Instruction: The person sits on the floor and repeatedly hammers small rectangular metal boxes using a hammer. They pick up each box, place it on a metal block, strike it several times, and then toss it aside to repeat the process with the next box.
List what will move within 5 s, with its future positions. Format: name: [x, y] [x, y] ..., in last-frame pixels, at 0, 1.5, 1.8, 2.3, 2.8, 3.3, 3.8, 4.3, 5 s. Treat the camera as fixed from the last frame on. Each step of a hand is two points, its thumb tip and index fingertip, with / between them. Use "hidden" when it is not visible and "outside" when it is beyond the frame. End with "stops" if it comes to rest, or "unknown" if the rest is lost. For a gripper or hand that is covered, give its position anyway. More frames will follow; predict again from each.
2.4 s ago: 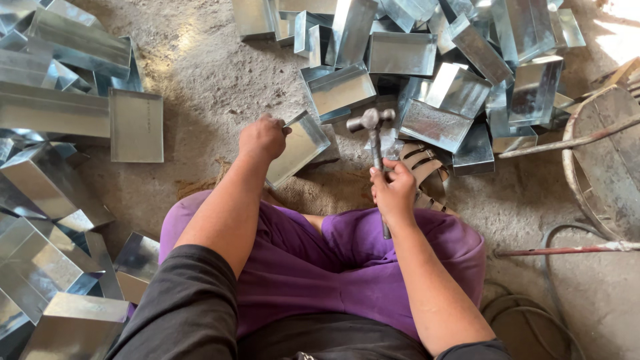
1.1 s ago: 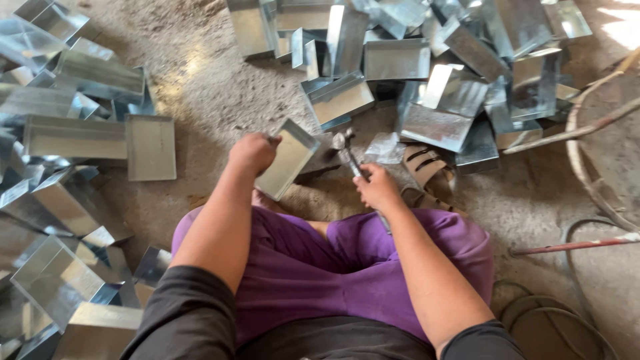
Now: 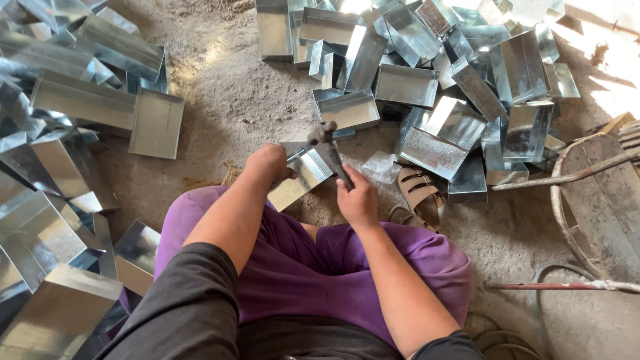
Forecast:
ball-peen hammer: [333, 155] [352, 138] [396, 155] [365, 167] [362, 181] [377, 183] [371, 181] [347, 181] [353, 189]
rectangular sheet-metal box: [298, 178] [331, 154] [294, 154] [285, 155] [291, 153] [296, 151] [293, 154] [283, 134] [536, 44]
left hand: [295, 178]/[281, 162] [305, 151]/[307, 139] [298, 150]/[306, 144] [295, 147]/[301, 139] [311, 154]/[293, 125] [279, 159]/[285, 119] [297, 181]/[299, 123] [297, 170]/[285, 107] [500, 112]/[529, 56]
right hand: [340, 180]/[345, 163] [359, 168]/[368, 150] [394, 187]/[405, 178] [369, 190]/[377, 178] [358, 193]/[364, 185] [375, 188]/[378, 190] [366, 188]/[372, 184] [342, 200]/[353, 188] [349, 211]/[359, 185]

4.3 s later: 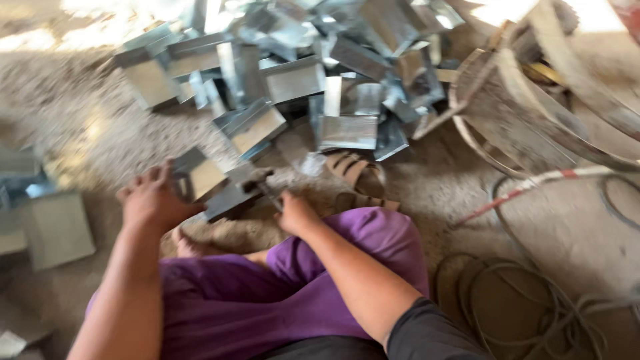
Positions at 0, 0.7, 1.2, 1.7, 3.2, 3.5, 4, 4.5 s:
ball-peen hammer: [272, 195] [279, 200] [294, 190] [297, 171] [441, 349] [432, 338] [396, 323] [386, 297]
rectangular sheet-metal box: [195, 177] [364, 5] hidden hidden [388, 2] stops
left hand: [207, 210]/[167, 156] [336, 85]/[327, 30] [165, 308]/[127, 274] outside/[23, 355] outside outside outside outside
right hand: [275, 214]/[281, 198] [284, 221]/[285, 193] [296, 207]/[291, 184] [287, 181]/[293, 181] [443, 359]/[425, 344] [431, 341]/[415, 336] [395, 331]/[382, 322] [382, 302]/[368, 288]

